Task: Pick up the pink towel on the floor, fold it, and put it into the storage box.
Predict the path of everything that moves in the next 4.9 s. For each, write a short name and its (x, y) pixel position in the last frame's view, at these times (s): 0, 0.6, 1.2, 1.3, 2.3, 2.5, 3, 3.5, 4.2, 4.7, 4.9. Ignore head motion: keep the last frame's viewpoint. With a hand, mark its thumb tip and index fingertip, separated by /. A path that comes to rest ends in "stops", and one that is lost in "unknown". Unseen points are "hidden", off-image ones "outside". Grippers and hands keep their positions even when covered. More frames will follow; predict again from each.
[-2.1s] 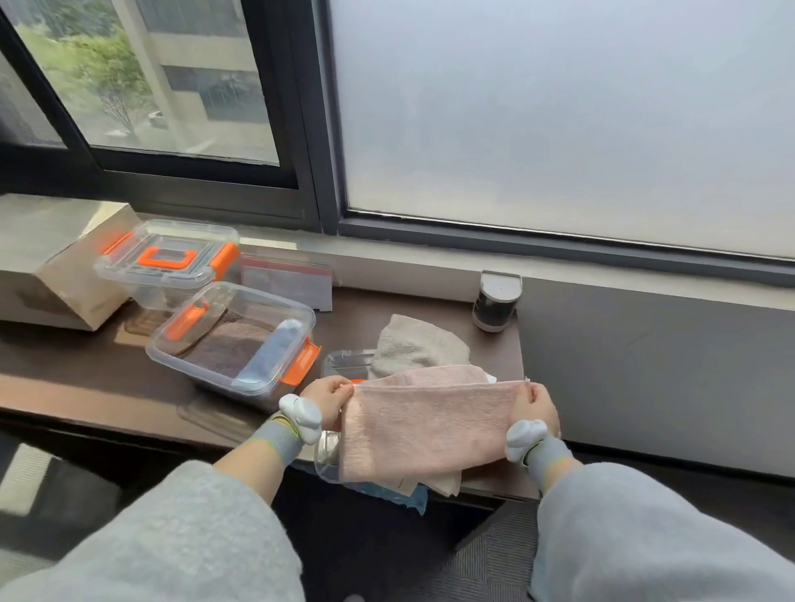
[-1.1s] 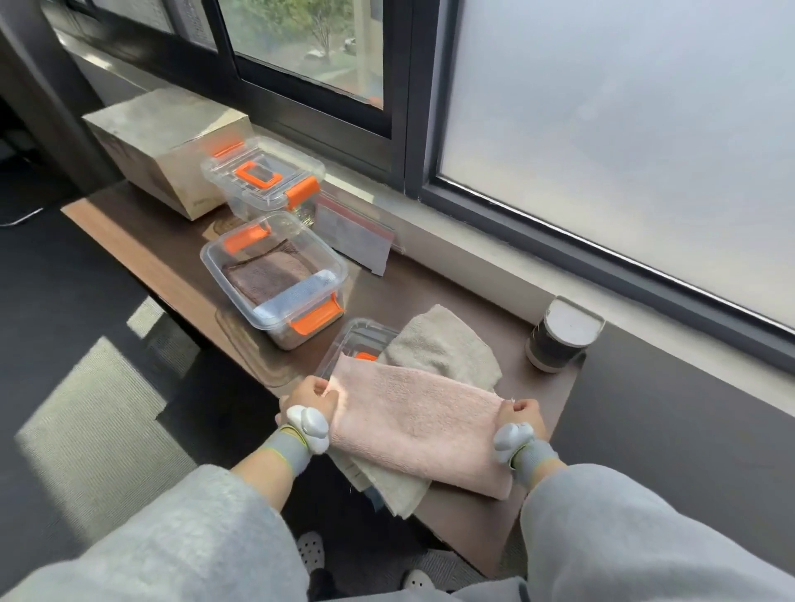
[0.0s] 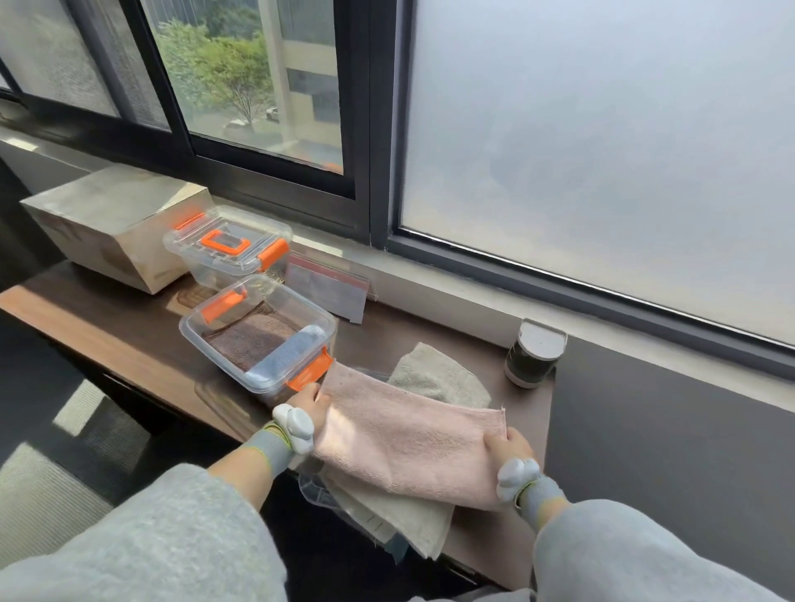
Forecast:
pink towel: (410, 441) (381, 442) (385, 439) (383, 440) (387, 352) (403, 311) (402, 443) (405, 440) (404, 433) (402, 438) (399, 431)
left hand: (325, 396)/(320, 401) (426, 415)/(432, 423) (383, 462)/(392, 432) (383, 449)/(387, 420) (344, 297)/(364, 292) (352, 283)/(371, 276) (361, 465)/(362, 458) (365, 452)/(371, 445) (367, 426)/(355, 423) (371, 428)/(375, 431) (364, 434)/(377, 425)
right hand: (489, 438)/(483, 441) (424, 399)/(421, 412) (430, 425)/(445, 416) (432, 422)/(443, 400) (431, 313)/(439, 316) (442, 299)/(449, 304) (443, 478)/(453, 467) (436, 459)/(435, 458) (435, 438)/(443, 454) (435, 433)/(435, 436) (435, 433)/(428, 429)

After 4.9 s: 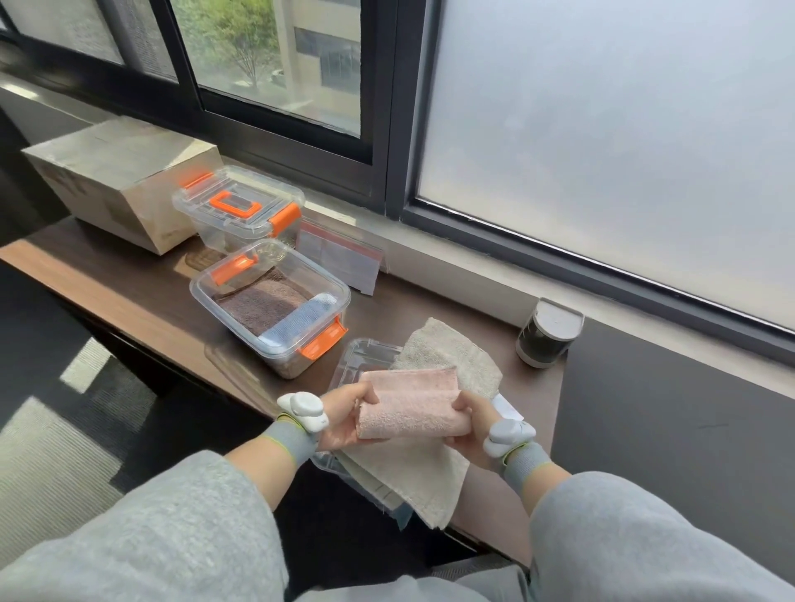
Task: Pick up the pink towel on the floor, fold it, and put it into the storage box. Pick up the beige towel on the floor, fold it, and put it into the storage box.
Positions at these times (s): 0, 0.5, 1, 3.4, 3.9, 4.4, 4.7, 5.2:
pink towel: (411, 403) (321, 375) (204, 322) (282, 293) stops
beige towel: (420, 449) (420, 449) (420, 449) (420, 449) (420, 449) (443, 415) (437, 413) (436, 412)
left hand: (378, 404)/(391, 397) (291, 370)/(287, 359) (177, 335)/(188, 337) (261, 315)/(297, 287) (345, 286)/(351, 288) unknown
right hand: (449, 407)/(442, 403) (359, 361)/(356, 345) (224, 296)/(229, 293) (314, 278)/(318, 271) (438, 396)/(454, 398) (432, 488)/(437, 509) (425, 477)/(422, 493) (452, 457)/(440, 474)

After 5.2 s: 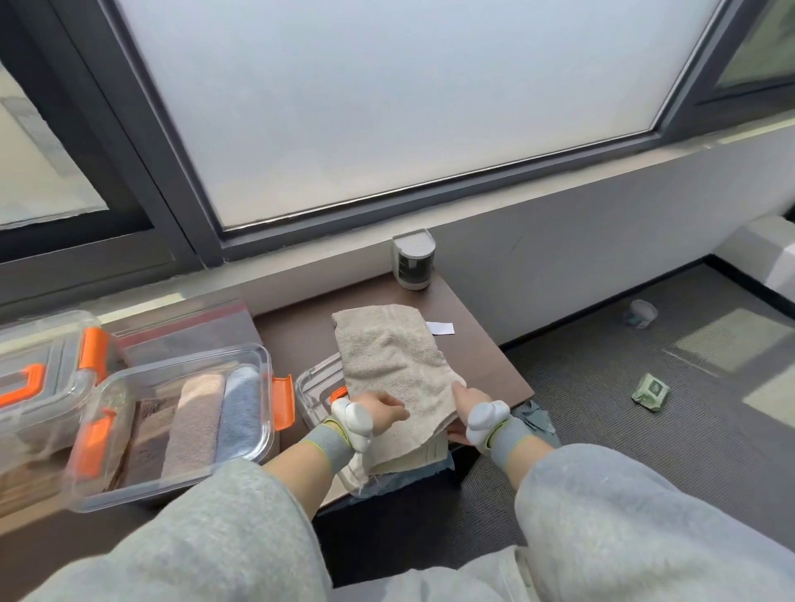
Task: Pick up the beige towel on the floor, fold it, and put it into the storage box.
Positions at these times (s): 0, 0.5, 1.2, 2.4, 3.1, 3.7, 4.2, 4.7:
beige towel: (394, 379) (389, 367) (390, 383) (376, 264) (354, 215) (315, 216) (355, 235) (409, 252)
left hand: (408, 410)/(403, 407) (411, 400)/(413, 406) (355, 394)/(369, 393) (267, 146)/(284, 163) outside/(233, 17) outside (225, 17)/(244, 17) (274, 144)/(248, 145)
right hand: (452, 382)/(450, 404) (430, 395)/(419, 401) (440, 421)/(441, 437) (514, 242)/(508, 236) (489, 194)/(480, 190) (440, 229)/(424, 226) (477, 228)/(471, 233) (577, 161)/(564, 150)

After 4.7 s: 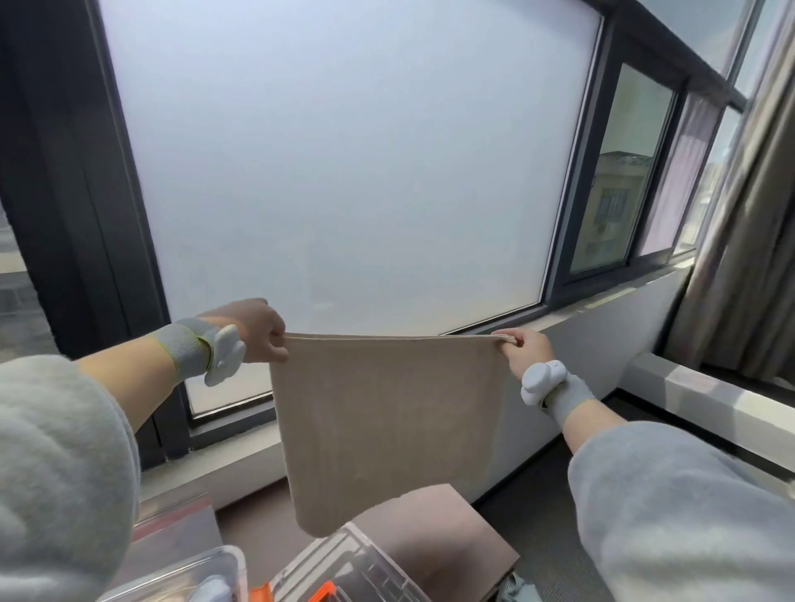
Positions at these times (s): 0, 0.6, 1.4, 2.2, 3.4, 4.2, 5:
beige towel: (388, 422) (404, 429) (416, 465) (424, 559) (412, 550) (424, 573) (414, 569)
left hand: (283, 347)/(263, 350) (309, 339)/(303, 344) (311, 447)/(308, 447) (326, 526)/(319, 538) (315, 562)/(306, 569) outside (477, 518)/(480, 513)
right hand: (503, 343)/(492, 336) (521, 354)/(516, 362) (525, 431)/(515, 430) (519, 518)/(510, 517) (507, 541)/(508, 549) (493, 524)/(512, 526) (491, 523)/(483, 521)

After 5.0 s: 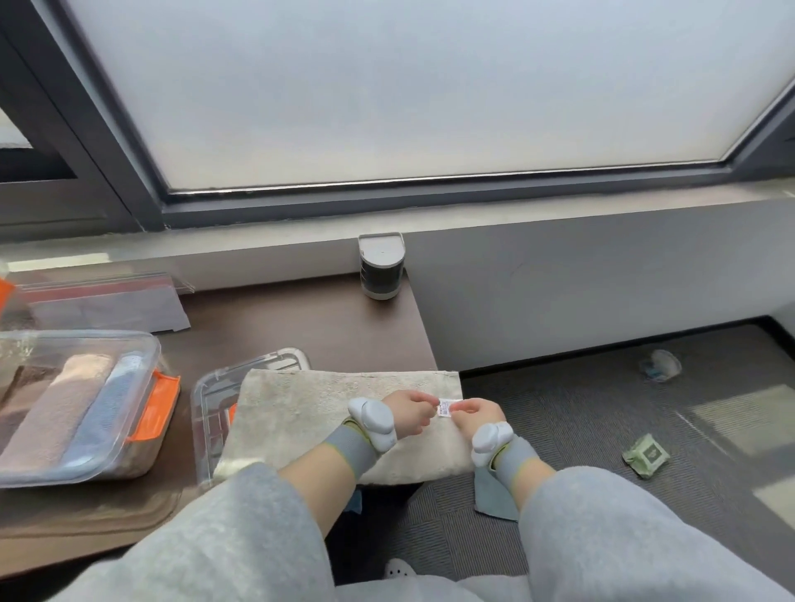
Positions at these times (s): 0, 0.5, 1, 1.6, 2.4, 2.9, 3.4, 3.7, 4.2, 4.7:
beige towel: (342, 422) (334, 421) (328, 423) (323, 417) (313, 388) (279, 256) (253, 276) (205, 267) (85, 340) outside
left hand: (427, 410)/(438, 404) (433, 395)/(435, 406) (391, 399)/(393, 406) (384, 405)/(374, 362) (340, 342)/(331, 322) (260, 204)/(248, 171) (161, 177)/(166, 136) (75, 203)/(144, 188) outside outside
right hand: (454, 415)/(446, 409) (447, 422)/(441, 392) (417, 416)/(428, 403) (390, 447)/(400, 443) (390, 361)/(393, 342) (333, 242)/(333, 229) (293, 199)/(289, 172) (272, 209)/(261, 188) (144, 235)/(129, 218) outside

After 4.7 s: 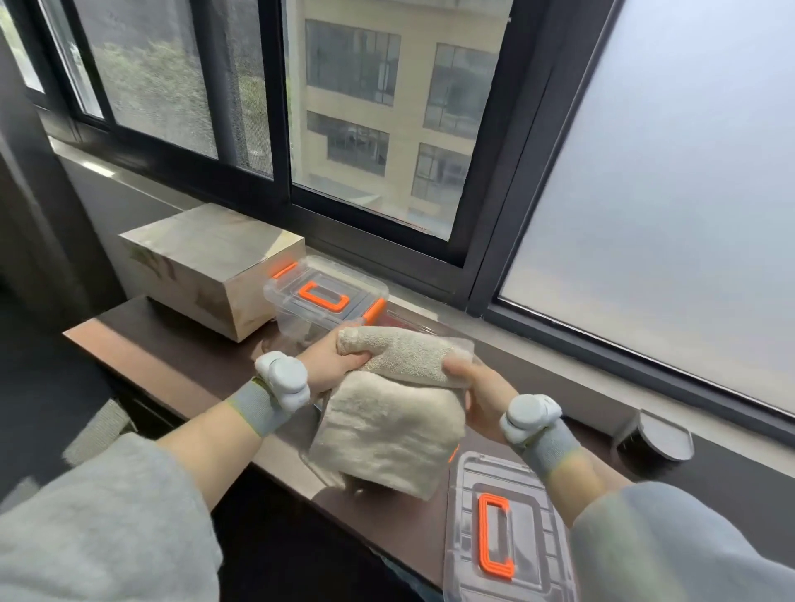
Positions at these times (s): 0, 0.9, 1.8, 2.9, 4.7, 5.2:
beige towel: (395, 403) (370, 399) (350, 375) (360, 373) (341, 382) (346, 379)
left hand: (371, 359)/(377, 330) (350, 362)/(361, 370) (301, 400)/(327, 360) (352, 392)/(344, 359) (320, 400)/(318, 394) unknown
right hand: (444, 358)/(430, 347) (413, 382)/(414, 356) (384, 395)/(375, 356) (376, 367)/(376, 359) (341, 373)/(351, 359) (343, 402)/(368, 353)

